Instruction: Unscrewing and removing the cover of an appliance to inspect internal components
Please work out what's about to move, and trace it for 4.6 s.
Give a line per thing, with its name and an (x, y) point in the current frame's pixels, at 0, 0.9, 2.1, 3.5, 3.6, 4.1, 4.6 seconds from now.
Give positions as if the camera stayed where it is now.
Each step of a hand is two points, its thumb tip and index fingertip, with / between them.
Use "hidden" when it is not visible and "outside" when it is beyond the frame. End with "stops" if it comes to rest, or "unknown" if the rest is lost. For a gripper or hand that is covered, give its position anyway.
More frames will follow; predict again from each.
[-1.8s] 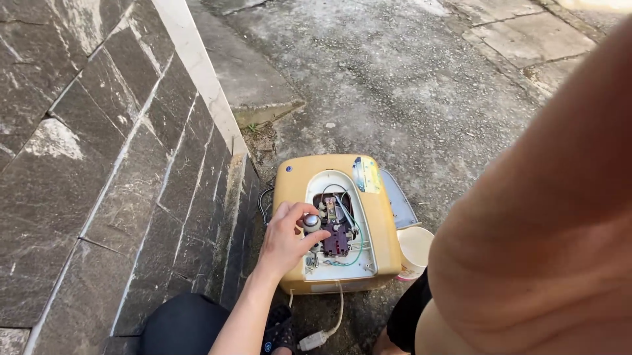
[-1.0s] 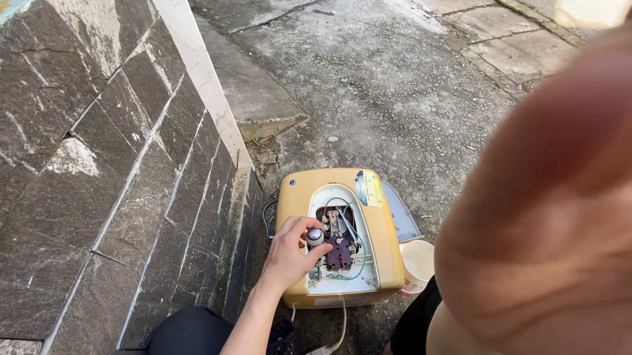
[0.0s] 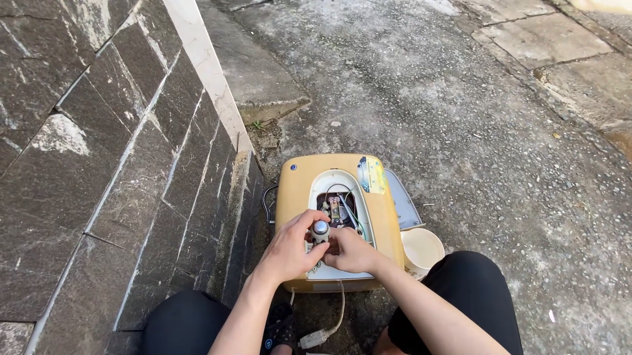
screwdriver with grey and blue handle: (320, 233) (307, 230) (291, 229) (295, 227) (294, 231) (316, 219) (308, 211)
small dark fastener piece: hidden hidden (324, 246) (410, 214) (408, 207) (403, 211) hidden
left hand: (327, 245)/(327, 220) (330, 232)/(312, 225) (301, 206)/(284, 215) (275, 205)/(275, 213) (280, 212)/(276, 217) (318, 209)/(307, 218) (300, 196)/(293, 206)
right hand: (322, 259)/(322, 253) (321, 271)/(323, 254) (330, 252)/(325, 238) (404, 216)/(411, 210) (404, 209)/(409, 204) (407, 215)/(408, 205) (390, 144)/(394, 138)

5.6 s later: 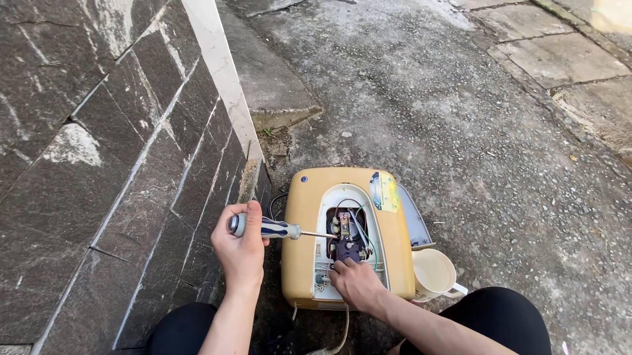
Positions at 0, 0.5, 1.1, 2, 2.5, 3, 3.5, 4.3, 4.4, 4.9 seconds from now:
screwdriver with grey and blue handle: (278, 229) (289, 227) (291, 228) (285, 229) (286, 229) (288, 228) (288, 230) (293, 241) (303, 235) (328, 222)
silver wrench: (359, 231) (359, 231) (359, 231) (359, 231) (364, 231) (362, 229) (448, 248) hidden hidden hidden
left hand: (254, 203)/(255, 215) (267, 202)/(267, 212) (272, 201)/(269, 213) (265, 202)/(263, 214) (266, 202)/(265, 213) (268, 202)/(267, 212) (268, 203)/(266, 214) (285, 218)/(279, 226) (301, 217)/(293, 225) (328, 209)/(318, 218)
right hand: (343, 281)/(340, 280) (328, 279)/(342, 271) (357, 262)/(373, 262) (373, 260)/(375, 257) (364, 250)/(373, 259) (366, 245)/(365, 248) (473, 243)/(462, 250) (460, 235)/(458, 236) (456, 230)/(455, 229) (437, 226)/(438, 229)

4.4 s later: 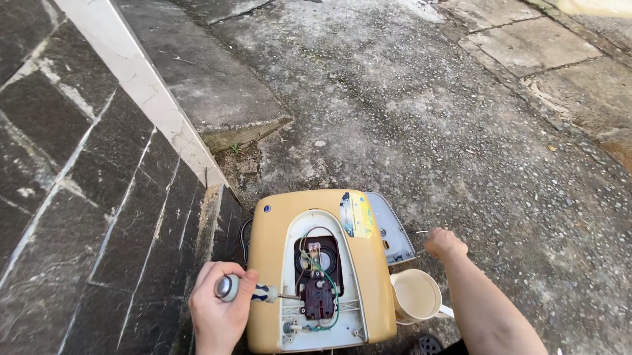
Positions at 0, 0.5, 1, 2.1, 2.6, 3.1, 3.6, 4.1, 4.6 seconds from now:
screwdriver with grey and blue handle: (257, 292) (286, 274) (277, 280) (246, 308) (258, 298) (268, 288) (264, 289) (267, 286) (254, 292)
left hand: (253, 271)/(246, 280) (284, 259)/(275, 268) (274, 264)/(265, 271) (272, 297)/(254, 295) (283, 286)/(264, 285) (296, 281)/(276, 279) (290, 280)/(272, 279) (295, 280)/(276, 277) (281, 284)/(264, 282)
right hand: (439, 246)/(438, 242) (420, 238)/(421, 241) (393, 237)/(394, 236) (333, 302)/(335, 278) (326, 288)/(332, 275) (322, 281)/(332, 279) (322, 284)/(333, 278) (317, 284)/(331, 279) (315, 253)/(317, 243)

